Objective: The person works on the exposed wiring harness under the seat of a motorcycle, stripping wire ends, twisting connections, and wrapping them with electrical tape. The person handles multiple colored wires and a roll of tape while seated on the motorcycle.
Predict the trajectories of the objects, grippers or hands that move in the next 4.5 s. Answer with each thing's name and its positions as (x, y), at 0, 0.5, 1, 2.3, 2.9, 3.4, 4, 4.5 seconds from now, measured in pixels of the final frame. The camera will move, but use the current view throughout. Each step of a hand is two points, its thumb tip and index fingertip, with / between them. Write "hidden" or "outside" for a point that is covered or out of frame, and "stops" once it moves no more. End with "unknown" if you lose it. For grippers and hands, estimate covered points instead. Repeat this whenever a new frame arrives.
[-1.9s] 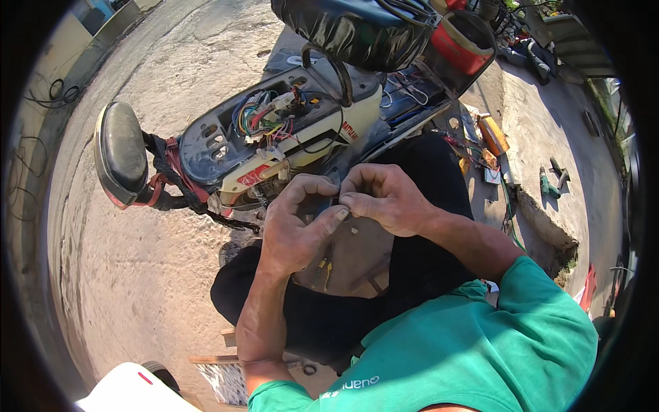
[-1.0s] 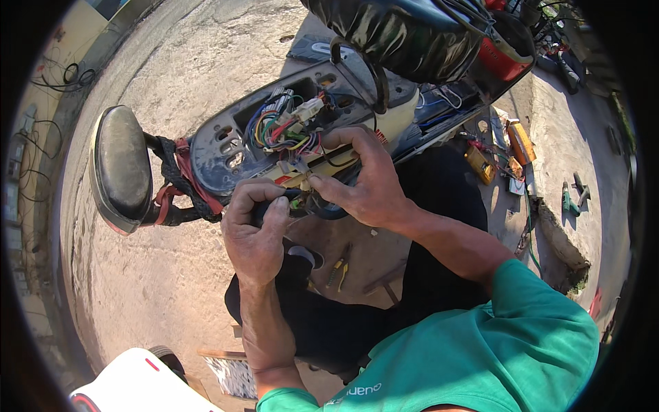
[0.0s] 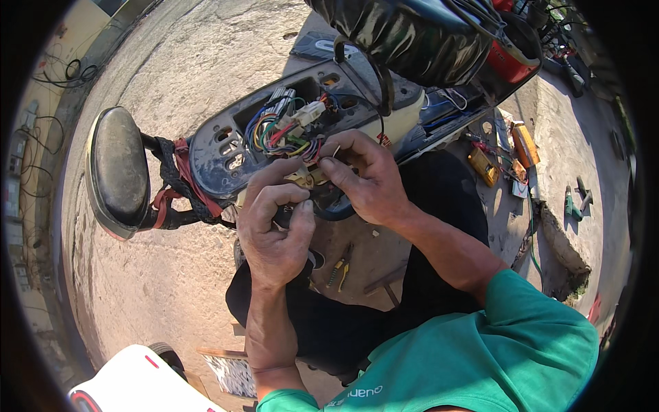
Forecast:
black electrical tape roll: (284, 214) (291, 220) (296, 213) (269, 199) (268, 192) (281, 194) (293, 194) (287, 195)
left hand: (303, 205)/(302, 192) (308, 208)/(305, 197) (302, 214)/(298, 203) (285, 187)/(280, 176) (287, 179)/(281, 168) (293, 171)/(293, 158) (301, 174)/(305, 158) (301, 177)/(301, 161)
right hand: (323, 165)/(322, 155) (323, 163)/(316, 165) (316, 174)/(310, 162) (309, 155)/(309, 150) (301, 147)/(304, 143) (316, 171)/(318, 156) (322, 172)/(322, 157) (319, 175)/(318, 161)

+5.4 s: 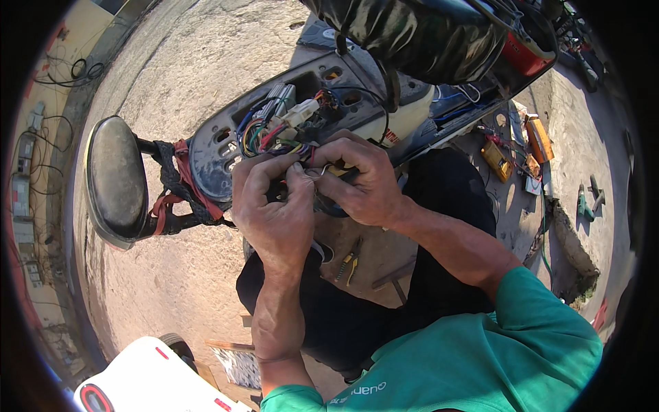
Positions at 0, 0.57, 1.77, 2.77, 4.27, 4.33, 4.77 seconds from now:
black electrical tape roll: (277, 192) (276, 189) (278, 202) (301, 200) (309, 201) stops
left hand: (294, 169)/(290, 159) (293, 169)/(284, 163) (299, 188)/(297, 185) (300, 193)/(301, 183) (302, 188)/(305, 177) stops
right hand: (315, 178)/(315, 162) (317, 177)/(317, 162) (325, 172)/(325, 161) (316, 164)/(324, 160) (320, 169)/(319, 132) (318, 171)/(319, 136) (336, 192)/(330, 182)

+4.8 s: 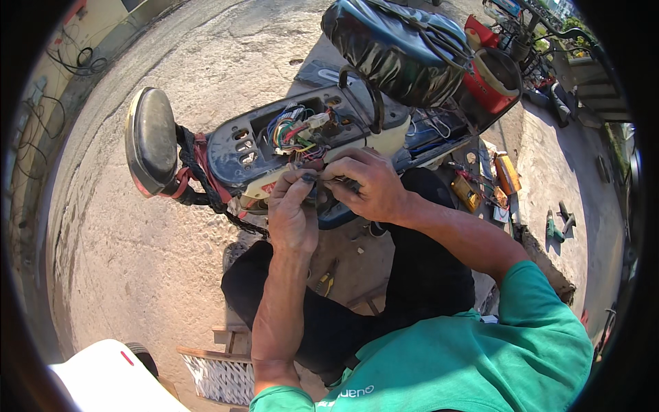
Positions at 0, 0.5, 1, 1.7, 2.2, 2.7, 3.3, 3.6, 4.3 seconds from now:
black electrical tape roll: (311, 192) (311, 190) (307, 190) (292, 190) (291, 191) (291, 193) (283, 197) stops
left hand: (304, 180)/(306, 169) (303, 175)/(305, 163) (302, 179)/(303, 170) (305, 180)/(306, 175) (305, 181)/(306, 177) (307, 182)/(307, 177) (297, 187)/(298, 184) stops
right hand: (332, 184)/(331, 173) (342, 205)/(330, 188) (319, 161)/(316, 142) (315, 164)/(317, 146) (310, 160)/(320, 143) (320, 168)/(320, 152) (317, 187)/(317, 171) (317, 198)/(316, 184) (316, 196)/(317, 184)

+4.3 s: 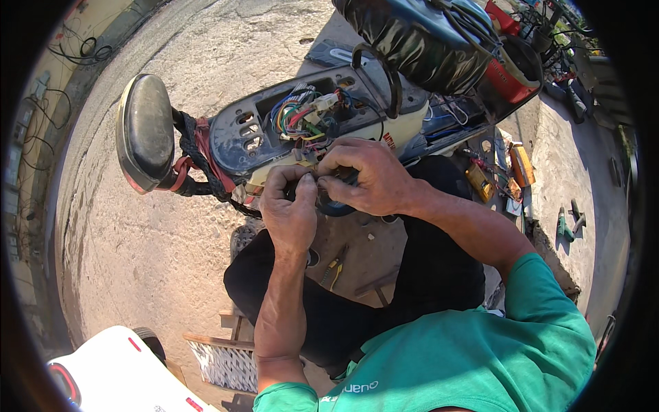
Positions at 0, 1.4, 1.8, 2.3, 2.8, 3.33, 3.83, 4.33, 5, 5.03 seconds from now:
left hand: (305, 178)/(306, 176) (305, 163)/(307, 162) (310, 158)/(313, 158) (312, 160)/(313, 150) (312, 158)/(312, 153) (309, 161)/(310, 155) (310, 161)/(311, 159) stops
right hand: (326, 187)/(327, 174) (334, 164)/(340, 148) (332, 166)/(336, 148) (330, 167)/(333, 152) (330, 172)/(329, 157) (325, 159)/(324, 148) (328, 165)/(332, 156) (335, 187)/(328, 168) (327, 164)/(318, 166) (325, 162)/(316, 166)

